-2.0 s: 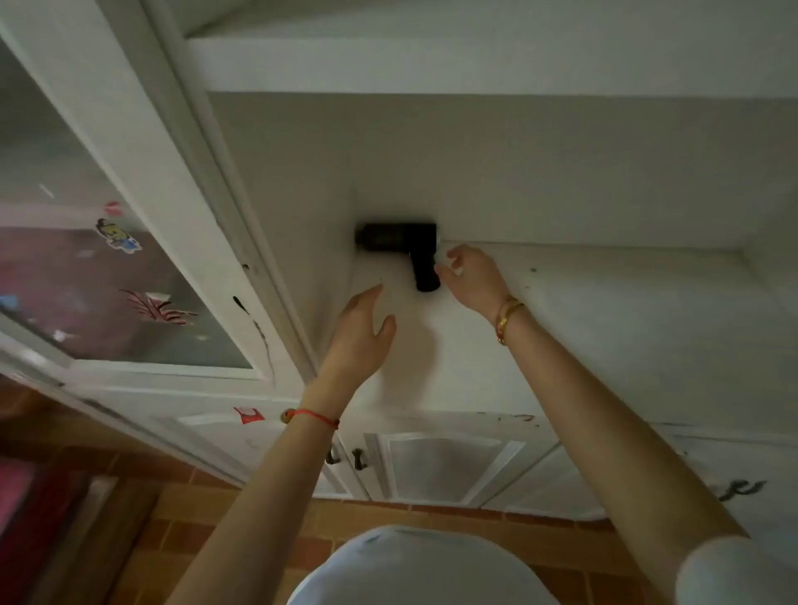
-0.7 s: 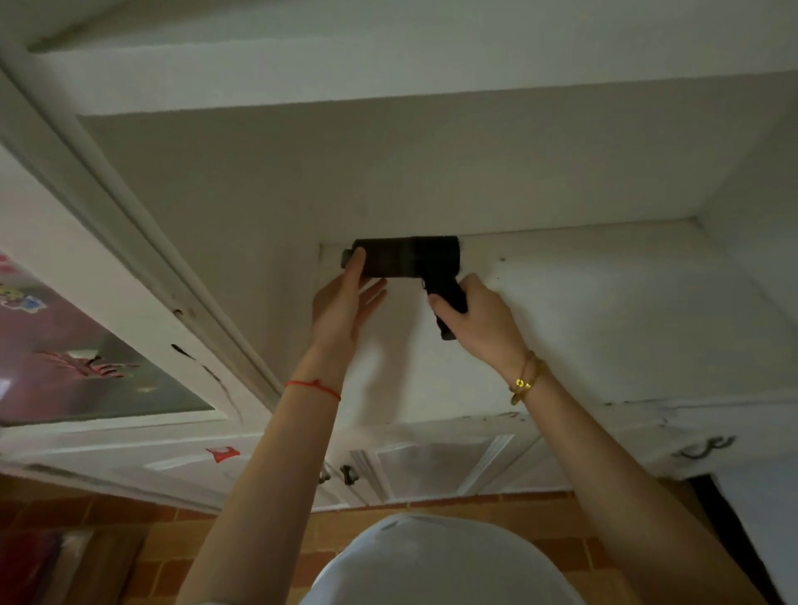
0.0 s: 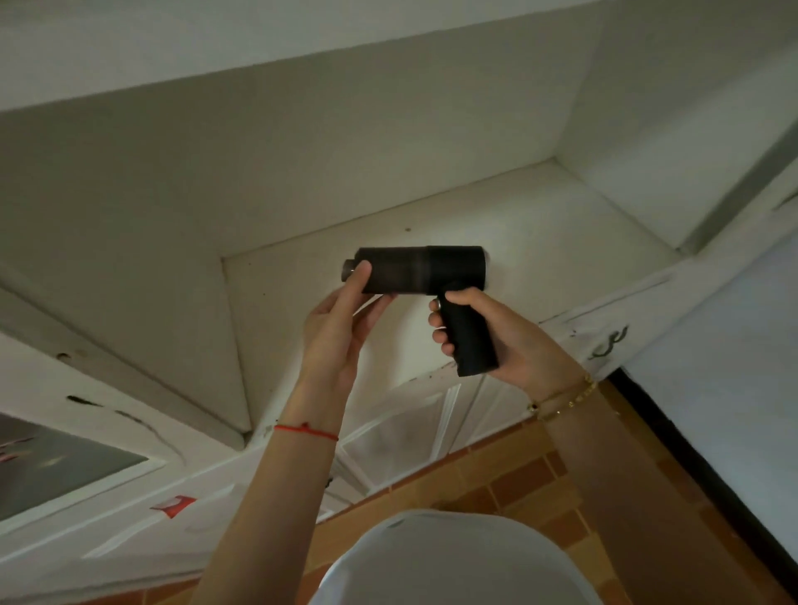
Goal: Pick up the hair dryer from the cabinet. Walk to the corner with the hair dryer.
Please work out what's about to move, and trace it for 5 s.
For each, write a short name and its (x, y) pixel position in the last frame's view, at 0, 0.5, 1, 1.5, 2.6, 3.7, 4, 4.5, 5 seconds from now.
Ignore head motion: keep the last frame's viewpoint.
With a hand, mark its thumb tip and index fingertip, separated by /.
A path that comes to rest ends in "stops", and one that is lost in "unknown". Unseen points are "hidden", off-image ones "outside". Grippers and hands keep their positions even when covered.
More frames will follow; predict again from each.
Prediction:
black handheld hair dryer: (433, 274) (585, 326) outside outside outside outside outside (761, 424) (681, 434)
left hand: (371, 273)/(376, 276) (519, 305)/(511, 311) outside/(758, 379) outside outside outside outside (723, 403)/(713, 408) (630, 434)/(621, 422)
right hand: (439, 299)/(430, 311) (587, 355)/(579, 363) outside outside outside outside outside (766, 421)/(733, 429) (675, 433)/(668, 439)

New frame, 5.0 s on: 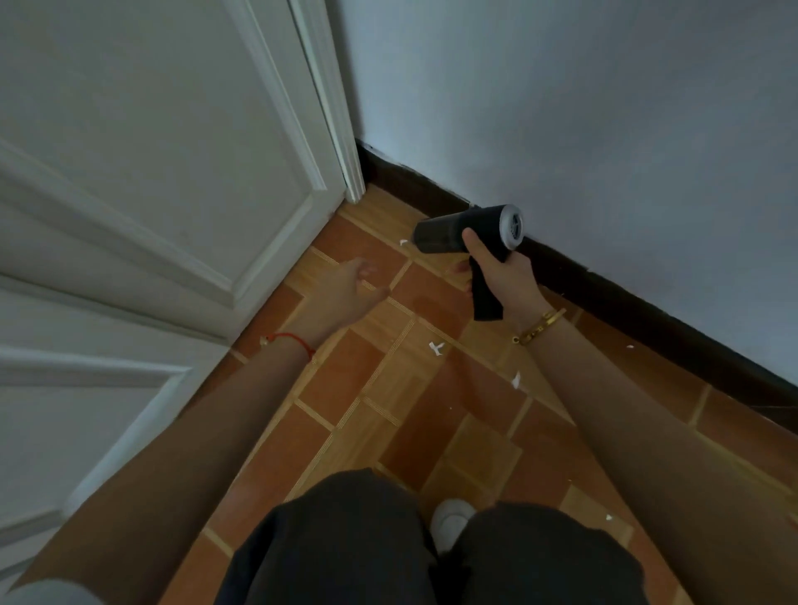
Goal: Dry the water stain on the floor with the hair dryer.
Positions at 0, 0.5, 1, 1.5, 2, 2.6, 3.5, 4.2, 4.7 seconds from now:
black handheld hair dryer: (474, 233) (440, 231) (431, 227) (449, 276) (458, 317) (470, 331) (433, 333) (435, 332) (462, 375)
left hand: (392, 287)/(376, 268) (388, 317)/(379, 278) (389, 336)/(378, 285) (394, 332)/(380, 290) (407, 353)/(392, 318) (406, 354)/(394, 319) (390, 360)/(369, 320) (384, 368)/(368, 324) (414, 371)/(407, 328)
right hand: (463, 238)/(462, 258) (427, 237)/(435, 249) (419, 233)/(428, 247) (438, 285)/(450, 301) (447, 329)/(462, 327) (458, 342)/(472, 350) (421, 346)/(432, 345) (423, 345)/(437, 347) (453, 388)/(466, 377)

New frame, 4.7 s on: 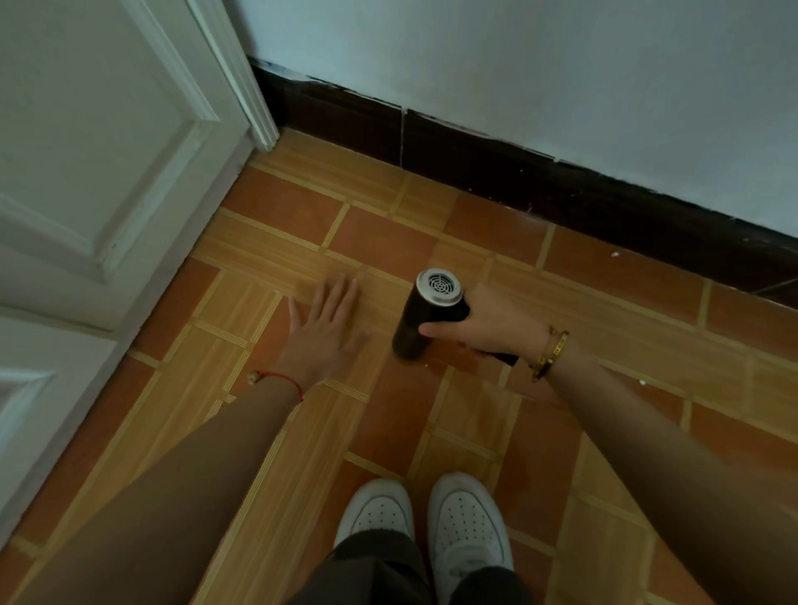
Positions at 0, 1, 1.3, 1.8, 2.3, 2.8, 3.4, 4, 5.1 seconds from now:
black handheld hair dryer: (429, 309) (559, 279) (554, 296) (547, 279) (530, 225) (519, 191) (636, 236) (663, 246) (723, 340)
left hand: (372, 327)/(354, 279) (470, 344)/(454, 278) (473, 355)/(456, 281) (471, 354)/(456, 282) (475, 344)/(457, 280) (484, 324)/(462, 262) (541, 339)/(528, 274) (552, 346)/(542, 281) (587, 383)/(594, 318)
right hand: (420, 327)/(434, 313) (542, 291)/(559, 279) (537, 308)/(552, 304) (530, 292)/(546, 289) (509, 234)/(533, 226) (499, 197)/(529, 190) (608, 237)/(635, 241) (636, 246)/(668, 251) (696, 341)/(719, 341)

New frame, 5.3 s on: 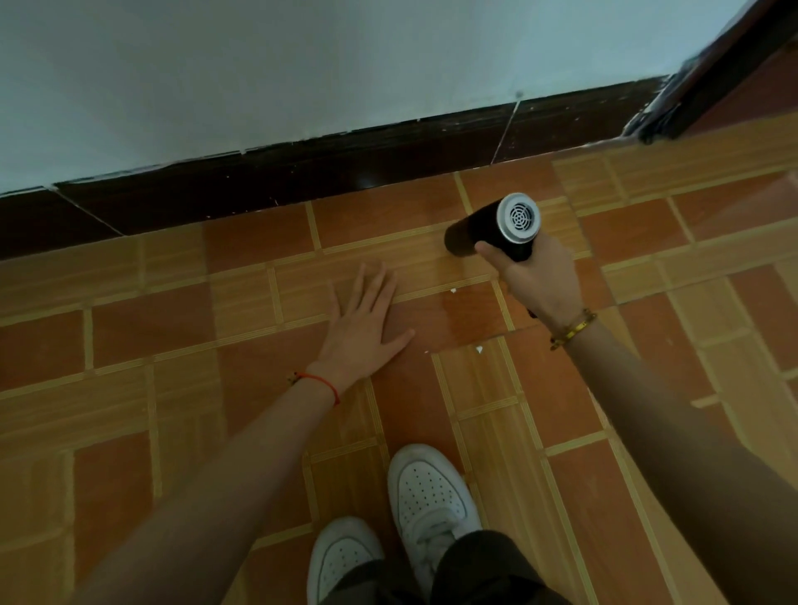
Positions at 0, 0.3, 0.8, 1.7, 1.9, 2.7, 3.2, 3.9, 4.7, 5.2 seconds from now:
black handheld hair dryer: (499, 228) (498, 266) (477, 299) (531, 315) (551, 296) (547, 277) (560, 262) (605, 213) (626, 136) (621, 131)
left hand: (415, 328)/(392, 270) (423, 335)/(402, 278) (392, 320)/(396, 273) (440, 314)/(441, 271) (448, 311)/(447, 267) (466, 298)/(460, 256) (484, 315)/(460, 258) (524, 292)/(498, 215) (532, 277)/(513, 200) (532, 277)/(513, 201)
right hand: (478, 244)/(499, 238) (481, 283)/(503, 278) (465, 317)/(491, 320) (515, 334)/(543, 332) (532, 311)/(558, 315) (531, 293)/(552, 294) (543, 274)/(568, 267) (585, 218)/(613, 215) (605, 140)/(630, 152) (602, 137)/(632, 141)

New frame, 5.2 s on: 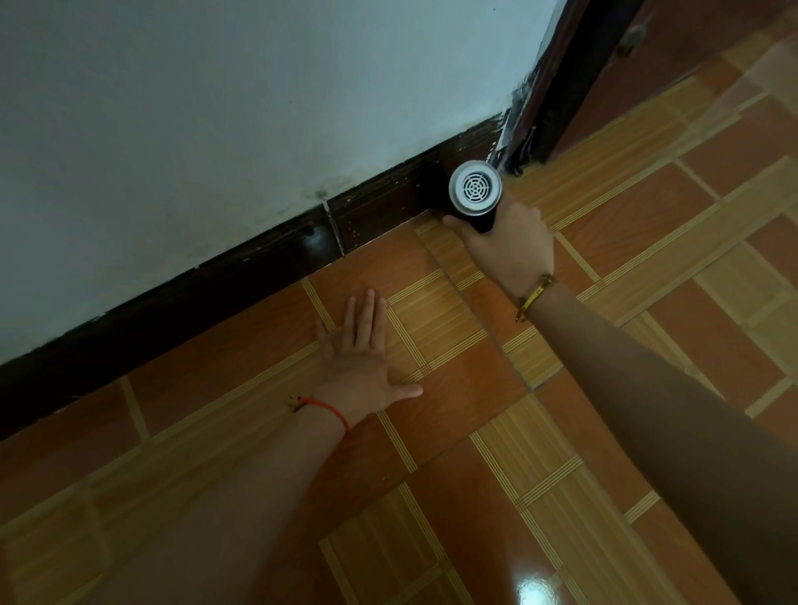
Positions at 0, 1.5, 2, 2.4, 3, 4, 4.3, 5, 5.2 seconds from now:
black handheld hair dryer: (468, 195) (546, 369) (695, 412) (690, 419) (481, 448) (287, 479) (199, 490) outside outside
left hand: (424, 388)/(378, 299) (447, 464)/(419, 371) (501, 497)/(484, 388) (493, 496)/(473, 383) (399, 529)/(355, 397) (248, 599)/(148, 515) outside/(77, 575) outside outside
right hand: (446, 211)/(487, 198) (520, 394)/(559, 365) (663, 430)/(705, 442) (661, 440)/(698, 444) (456, 482)/(494, 462) (271, 532)/(300, 460) (188, 540)/(219, 478) outside/(37, 596) outside/(16, 574)

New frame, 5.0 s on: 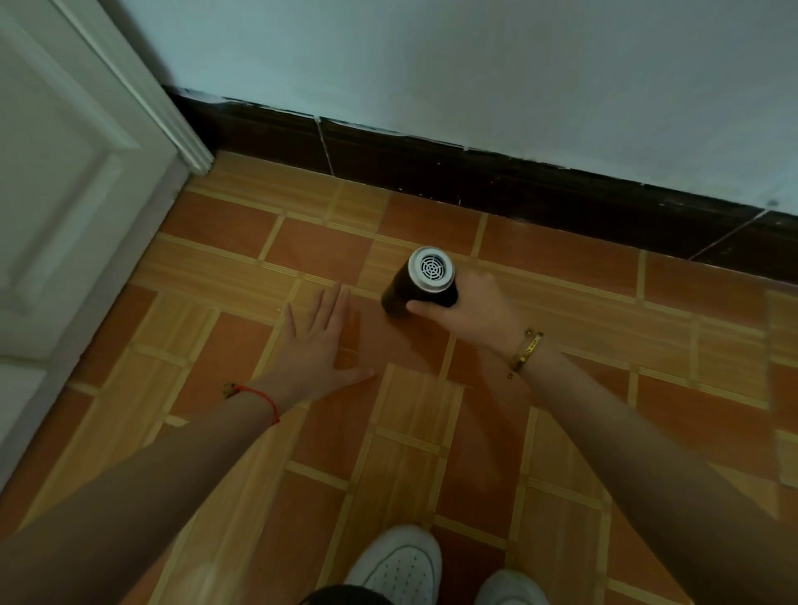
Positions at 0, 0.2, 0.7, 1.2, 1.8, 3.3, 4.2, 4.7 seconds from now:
black handheld hair dryer: (421, 281) (416, 261) (312, 298) (260, 219) (179, 169) (71, 364) (35, 436) (150, 274)
left hand: (377, 366)/(343, 285) (345, 378)/(305, 297) (282, 402)/(226, 335) (254, 344)/(197, 287) (220, 341)/(160, 293) (145, 473)/(62, 441) (131, 510)/(40, 487) (187, 379)/(117, 331)
right hand: (407, 302)/(422, 277) (397, 280)/(421, 258) (298, 324)/(316, 292) (246, 245)/(268, 222) (165, 195)/(191, 169) (60, 391)/(83, 350) (24, 466)/(40, 412) (138, 298)/(164, 264)

